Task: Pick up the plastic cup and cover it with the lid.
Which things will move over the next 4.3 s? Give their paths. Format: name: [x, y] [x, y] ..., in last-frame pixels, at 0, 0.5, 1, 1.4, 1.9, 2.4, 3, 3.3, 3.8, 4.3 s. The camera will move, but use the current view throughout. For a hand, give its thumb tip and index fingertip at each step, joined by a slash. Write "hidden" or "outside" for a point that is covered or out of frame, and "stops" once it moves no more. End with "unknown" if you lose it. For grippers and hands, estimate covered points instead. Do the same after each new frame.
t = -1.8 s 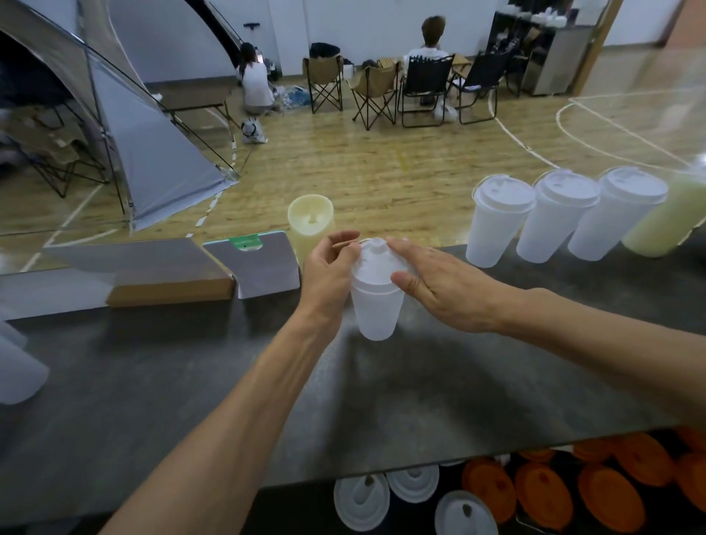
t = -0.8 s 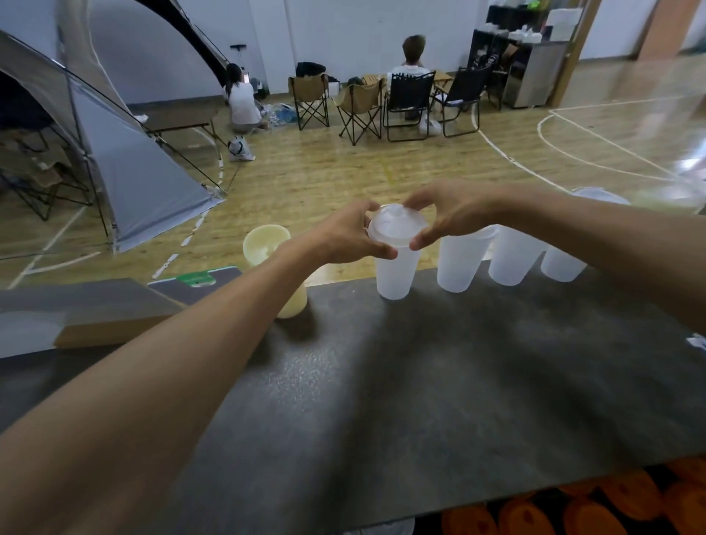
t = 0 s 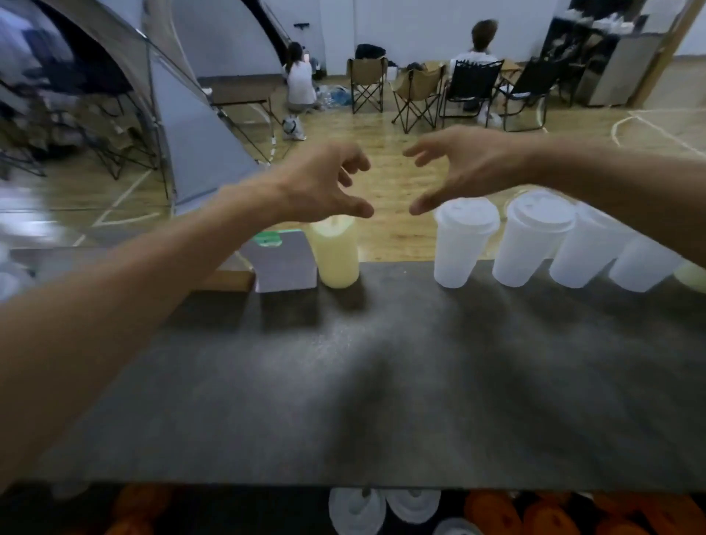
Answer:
translucent plastic cup with white lid: [48, 332] [48, 332] [42, 313] [108, 304] [349, 294] [383, 294] stops
left hand: [375, 214]/[370, 166] outside outside [27, 338]/[7, 284] [321, 312]/[320, 260] [368, 316]/[364, 260] [364, 297]/[364, 259] stops
right hand: [406, 209]/[398, 154] [39, 273]/[46, 222] outside [35, 324]/[49, 281] [346, 299]/[348, 268] [391, 302]/[393, 267] [387, 304]/[390, 245] [407, 307]/[395, 260] [421, 323]/[392, 278] [396, 312]/[388, 263]

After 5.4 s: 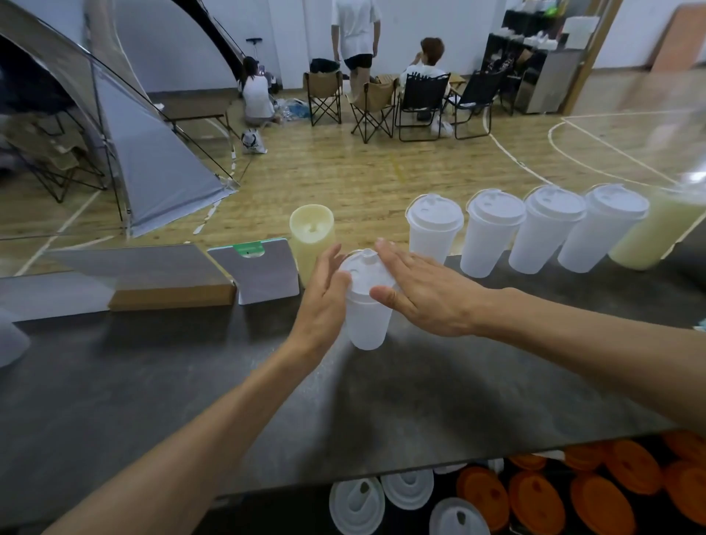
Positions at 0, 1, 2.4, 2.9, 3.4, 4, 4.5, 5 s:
translucent plastic cup with white lid: [368, 299] [369, 300] [667, 268] [653, 272] stops
translucent plastic cup with white lid: outside outside outside outside outside outside [140, 328] [391, 308]
left hand: [345, 267]/[345, 241] [362, 289]/[347, 253] [675, 277]/[627, 242] [601, 287]/[566, 244] [143, 330]/[119, 284] outside [149, 338]/[125, 292] [398, 283]/[375, 263]
right hand: [372, 287]/[376, 239] [371, 293]/[372, 241] [697, 276]/[661, 246] [653, 221]/[633, 188] [170, 318]/[165, 272] outside [146, 341]/[146, 293] [398, 315]/[389, 262]

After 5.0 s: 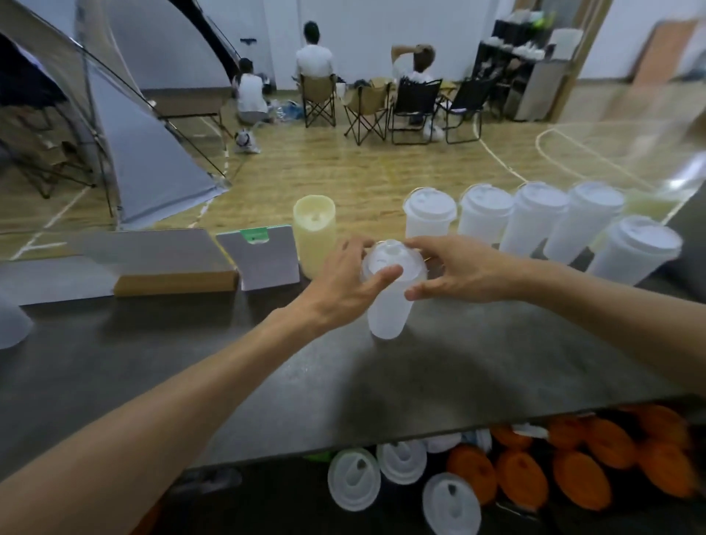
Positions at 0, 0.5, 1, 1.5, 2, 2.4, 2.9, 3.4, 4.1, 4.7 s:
translucent plastic cup with white lid: [392, 289] [398, 290] [398, 287] [397, 288] [401, 289] [402, 288] [401, 289] [401, 288] [407, 289] [544, 267]
left hand: [399, 265]/[376, 248] [396, 267]/[387, 253] [394, 263]/[387, 252] [391, 265]/[386, 252] [393, 264]/[390, 250] [406, 272]/[391, 251] [381, 259]/[388, 258] [380, 249]/[385, 260] [401, 267]/[397, 238] [541, 272]/[519, 230]
right hand: [399, 293]/[390, 246] [408, 297]/[402, 239] [427, 292]/[412, 246] [436, 311]/[412, 268] [416, 290]/[407, 249] [412, 286]/[409, 243] [410, 287]/[408, 244] [409, 286]/[407, 244] [410, 285]/[407, 241] [556, 269]/[540, 229]

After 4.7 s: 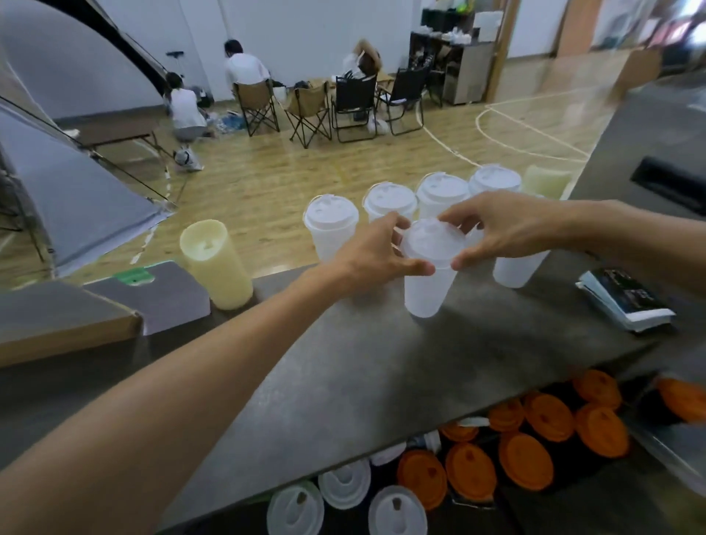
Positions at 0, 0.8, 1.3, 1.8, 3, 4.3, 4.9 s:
translucent plastic cup with white lid: [429, 267] [472, 245] hidden hidden hidden [458, 248] [458, 248]
translucent plastic cup with white lid: outside outside outside outside [127, 336] [212, 323] [212, 323]
left hand: [433, 270]/[412, 228] [462, 244]/[432, 202] [85, 356]/[69, 298] outside [117, 314]/[130, 278] [215, 301]/[224, 272] [219, 299]/[226, 272]
right hand: [447, 265]/[434, 224] [475, 230]/[457, 187] [110, 332]/[78, 279] outside [147, 326]/[170, 288] [247, 315]/[239, 273] [259, 325]/[229, 293]

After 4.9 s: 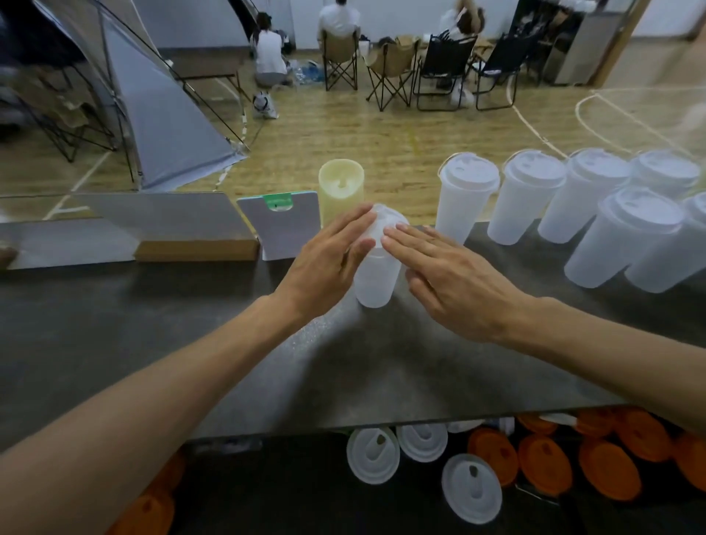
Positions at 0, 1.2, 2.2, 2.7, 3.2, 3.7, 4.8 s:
translucent plastic cup with white lid: [377, 257] [380, 255] [377, 255] [378, 253] [378, 254] [378, 256] [558, 236]
left hand: [370, 237]/[372, 213] [357, 258]/[366, 229] [353, 184]/[352, 200] [381, 197]/[378, 195] [381, 203]/[381, 205] [381, 200]/[377, 204] [575, 239]/[539, 197]
right hand: [409, 270]/[383, 232] [390, 237]/[384, 204] [390, 234]/[383, 200] [391, 234]/[383, 199] [393, 233]/[384, 199] [389, 233]/[385, 204] [572, 237]/[559, 187]

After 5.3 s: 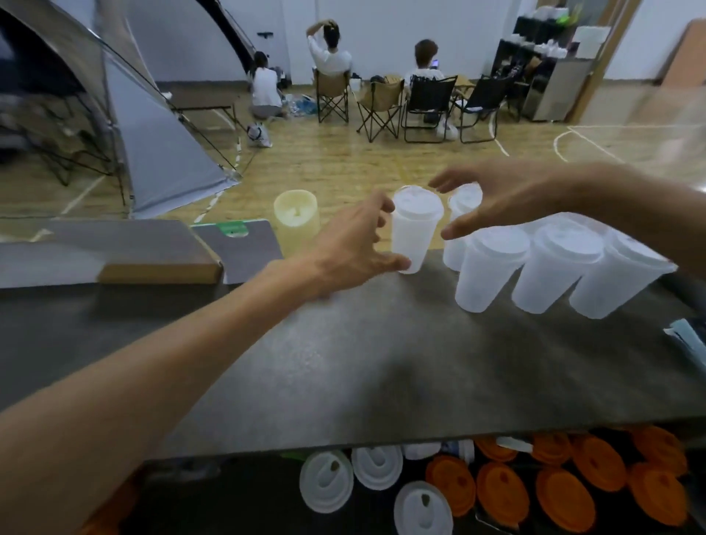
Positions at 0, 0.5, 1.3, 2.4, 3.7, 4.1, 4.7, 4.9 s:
translucent plastic cup with white lid: hidden outside outside [309, 268] [310, 268] [316, 268] stops
left hand: [412, 263]/[393, 209] outside outside [316, 264]/[317, 226] [318, 265]/[319, 228] [324, 257]/[321, 229] [310, 248]/[315, 215] [314, 265]/[324, 237]
right hand: [436, 233]/[424, 187] outside outside [333, 269]/[344, 229] [349, 292]/[325, 252] [340, 266]/[344, 228] stops

